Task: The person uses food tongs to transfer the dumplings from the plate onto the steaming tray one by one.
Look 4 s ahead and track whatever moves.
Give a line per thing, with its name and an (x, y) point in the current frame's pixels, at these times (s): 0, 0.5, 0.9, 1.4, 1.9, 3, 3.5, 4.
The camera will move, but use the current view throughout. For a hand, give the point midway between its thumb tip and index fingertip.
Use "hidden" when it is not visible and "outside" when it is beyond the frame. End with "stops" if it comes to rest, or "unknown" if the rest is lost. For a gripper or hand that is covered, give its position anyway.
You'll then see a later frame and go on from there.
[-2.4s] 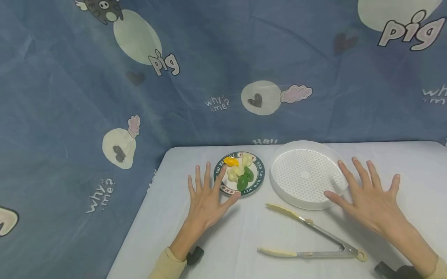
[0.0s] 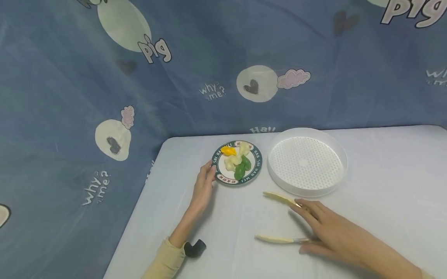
metal tongs with pale yellow tips: (307, 225) (308, 224) (309, 224) (309, 224) (308, 223) (292, 207) (284, 194) (272, 188)
right hand: (285, 224) (293, 222) (296, 222) (295, 223) (294, 223) (275, 207) (267, 193) (259, 188)

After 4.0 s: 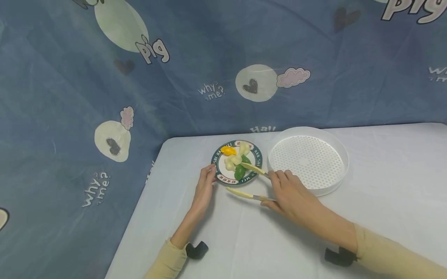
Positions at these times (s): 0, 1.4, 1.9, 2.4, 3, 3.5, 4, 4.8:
metal tongs with pale yellow tips: (272, 188) (262, 184) (263, 183) (263, 183) (263, 183) (264, 184) (271, 177) (301, 163)
green dumpling: (240, 172) (240, 172) (241, 173) (242, 173) (243, 172) (244, 171) (250, 165) (277, 148)
right hand: (259, 188) (255, 185) (255, 186) (256, 186) (257, 186) (258, 184) (264, 180) (294, 167)

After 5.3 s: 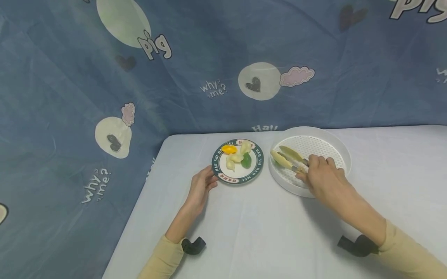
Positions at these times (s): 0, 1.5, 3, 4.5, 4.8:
metal tongs with pale yellow tips: (305, 167) (270, 171) (262, 171) (295, 160) (307, 160)
green dumpling: (246, 160) (246, 160) (247, 162) (271, 145) (283, 145)
right hand: (298, 170) (264, 173) (260, 175) (289, 166) (300, 165)

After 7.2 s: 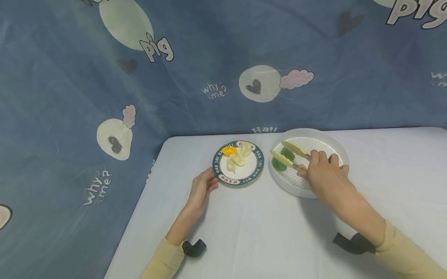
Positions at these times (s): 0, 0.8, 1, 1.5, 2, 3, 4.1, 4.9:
metal tongs with pale yellow tips: (305, 164) (259, 175) (255, 176) (249, 176) (247, 176) (253, 177) (287, 160) (318, 157)
white dumpling: (230, 165) (230, 165) (230, 165) (230, 165) (230, 166) (233, 168) (262, 147) (295, 144)
right hand: (299, 166) (253, 179) (249, 177) (244, 178) (242, 178) (250, 178) (282, 165) (313, 161)

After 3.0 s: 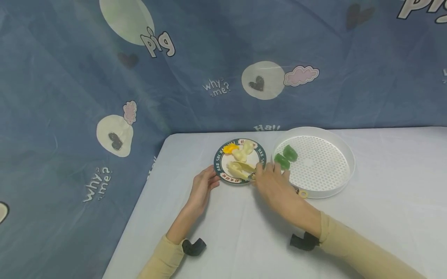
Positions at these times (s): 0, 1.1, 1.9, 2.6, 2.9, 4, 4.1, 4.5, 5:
metal tongs with pale yellow tips: (255, 177) (289, 159) (322, 157) (321, 158) (322, 159) (307, 156) (302, 156) (282, 160) (263, 163)
white dumpling: (234, 167) (265, 145) (298, 143) (298, 146) stops
right hand: (251, 177) (284, 165) (317, 161) (316, 163) (317, 163) (301, 158) (297, 159) (277, 164) (258, 166)

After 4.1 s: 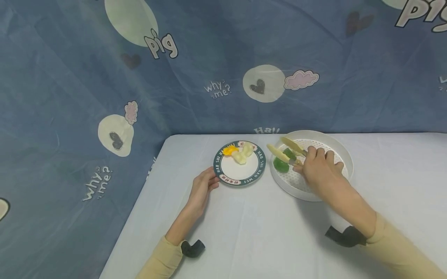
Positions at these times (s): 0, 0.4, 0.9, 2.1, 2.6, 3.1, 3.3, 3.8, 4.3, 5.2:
metal tongs with pale yellow tips: (302, 159) (282, 162) (262, 165) (255, 166) (255, 166) (260, 166) (265, 166) (292, 159) (322, 152) (330, 158)
white dumpling: (240, 158) (240, 158) (240, 158) (239, 158) (239, 158) (242, 158) (244, 157) (267, 147) (296, 138) (308, 145)
right hand: (296, 162) (277, 167) (258, 167) (251, 169) (251, 169) (256, 169) (260, 169) (286, 164) (315, 155) (326, 161)

